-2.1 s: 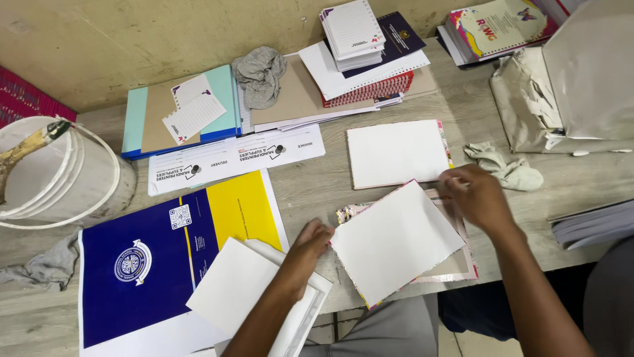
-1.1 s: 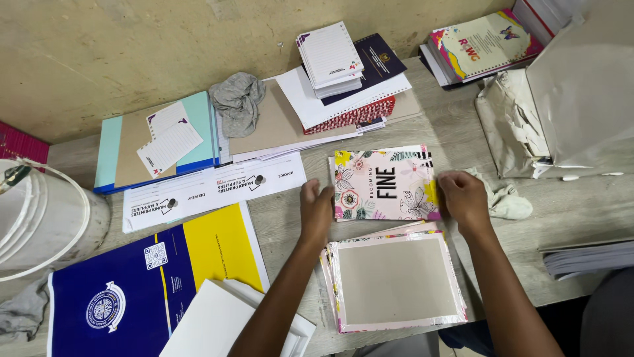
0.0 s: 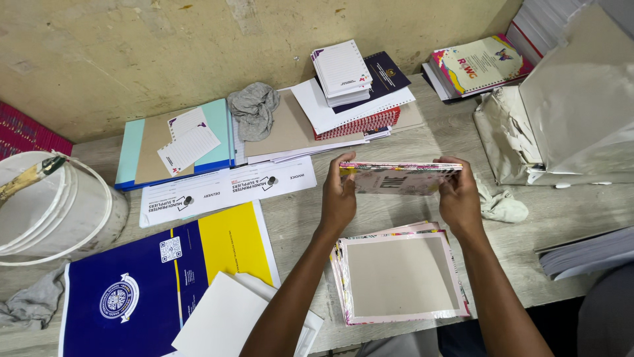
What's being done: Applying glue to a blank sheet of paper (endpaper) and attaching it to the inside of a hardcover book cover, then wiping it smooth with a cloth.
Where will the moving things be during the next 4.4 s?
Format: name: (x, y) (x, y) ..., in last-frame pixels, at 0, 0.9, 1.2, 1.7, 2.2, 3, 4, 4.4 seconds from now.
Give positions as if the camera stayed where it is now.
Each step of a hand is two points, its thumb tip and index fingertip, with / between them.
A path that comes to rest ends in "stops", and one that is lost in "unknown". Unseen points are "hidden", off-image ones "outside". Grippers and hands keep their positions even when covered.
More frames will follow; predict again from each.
floral book cover titled FINE: (398, 179) (394, 184) (397, 184) (352, 189) (355, 214) (374, 272) hidden hidden
thin stack of floral covers with white lining: (399, 166) (395, 181) (397, 174) (352, 189) (355, 214) hidden hidden hidden
stack of floral covers with bare grey board: (400, 276) (400, 276) (400, 276) (400, 276) (390, 304) (436, 305) (422, 282) (420, 284)
left hand: (352, 185)/(352, 160) (346, 194)/(344, 174) (350, 187)/(350, 176) (318, 189)/(310, 174) (313, 208)/(308, 197) (356, 249)/(365, 235) (356, 315)/(347, 247) (364, 279)/(365, 264)
right hand: (443, 187)/(445, 163) (440, 199)/(440, 180) (442, 189)/(444, 182) (426, 202)/(434, 188) (425, 309)/(449, 335) (480, 326)/(474, 311) (473, 336)/(488, 262) (473, 308)/(473, 267)

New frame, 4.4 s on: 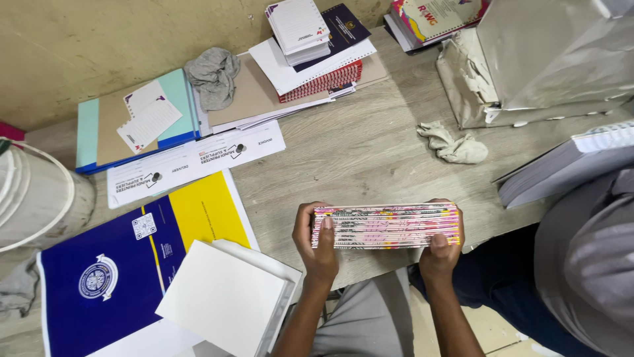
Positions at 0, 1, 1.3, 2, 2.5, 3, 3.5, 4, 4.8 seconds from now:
stack of floral covers with bare grey board: (386, 226) (387, 236) (385, 245) (381, 235) stops
stack of white endpaper sheets: (226, 297) (226, 297) (226, 297) (245, 296) (258, 295) (255, 292) (214, 280) (192, 278) (192, 278)
pale greenish wiping cloth: (453, 145) (453, 145) (453, 145) (453, 145) hidden hidden hidden (436, 133) (287, 272)
left hand: (329, 224)/(331, 212) (336, 247)/(330, 230) (342, 209)/(317, 214) (194, 262)/(181, 251) (195, 285)/(188, 273) outside/(151, 351) outside outside/(155, 332) outside/(250, 278)
right hand: (436, 240)/(437, 206) (440, 238)/(437, 229) (410, 190)/(411, 220) (421, 250)/(409, 263) (269, 331)/(275, 324) (276, 312)/(285, 294) (245, 275)/(248, 259) (410, 143)/(426, 127) (273, 298)/(283, 305)

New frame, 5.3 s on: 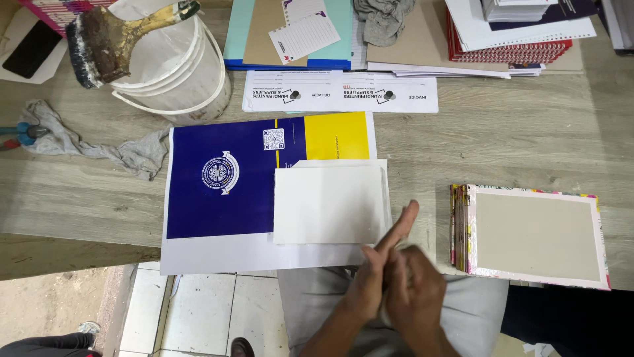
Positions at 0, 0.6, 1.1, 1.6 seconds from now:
pale greenish wiping cloth: (404, 250) (421, 227) (424, 219) (370, 292)
left hand: (368, 264)/(411, 216) (393, 289)/(406, 228) (377, 277)/(409, 225) (310, 210)/(380, 175)
right hand: (407, 257)/(403, 268) (419, 225)/(417, 233) (417, 206)/(417, 217) (366, 286)/(369, 295)

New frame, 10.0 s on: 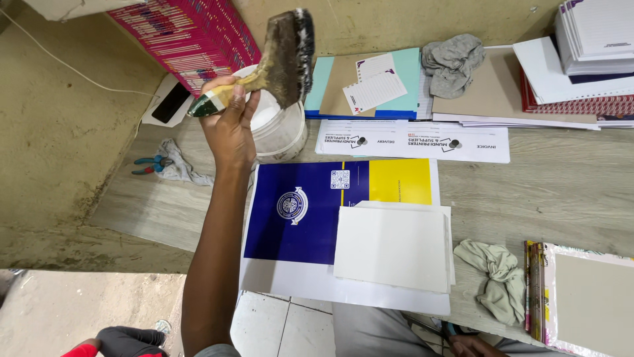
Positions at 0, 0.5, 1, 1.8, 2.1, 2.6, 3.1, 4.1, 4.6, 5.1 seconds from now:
wide glue brush with green-tipped handle: (262, 76) (396, 209) (445, 247) (403, 295) (392, 239) (369, 209) (368, 258) (369, 301) (457, 259) (421, 284)
left hand: (240, 90)/(233, 91) (390, 222)/(397, 207) (319, 217)/(318, 210) outside (390, 322)/(392, 316) (342, 300)/(332, 271) (347, 296)/(336, 271) (300, 283)/(309, 272) stops
right hand: (456, 351)/(451, 344) (444, 327)/(455, 295) (446, 262)/(445, 244) (427, 338)/(391, 298) (423, 268)/(398, 238) (364, 215)/(364, 216) (408, 291)/(359, 258) (385, 320)/(350, 304) (457, 257)/(465, 262) (443, 319)/(413, 284)

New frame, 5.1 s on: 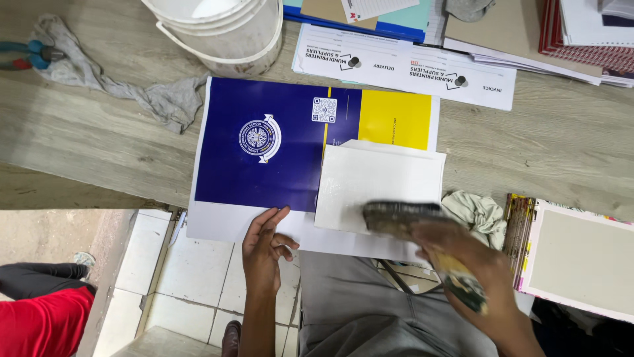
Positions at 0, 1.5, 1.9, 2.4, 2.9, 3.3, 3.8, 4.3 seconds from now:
stack of white endpaper sheets: (379, 191) (379, 191) (381, 203) stops
wide glue brush with green-tipped handle: (426, 241) (476, 204) (464, 217) (446, 284) (444, 242) (474, 270) (464, 297) (380, 127)
left hand: (271, 229)/(279, 217) (272, 229)/(277, 218) (281, 234)/(282, 219) (357, 285)/(369, 259) (346, 267)/(361, 261) stops
right hand: (444, 278)/(419, 242) (474, 224)/(473, 206) (455, 237)/(458, 225) (439, 315)/(433, 295) (491, 301)/(432, 256) (484, 284)/(461, 267) (465, 316)/(448, 298) (378, 134)/(373, 131)

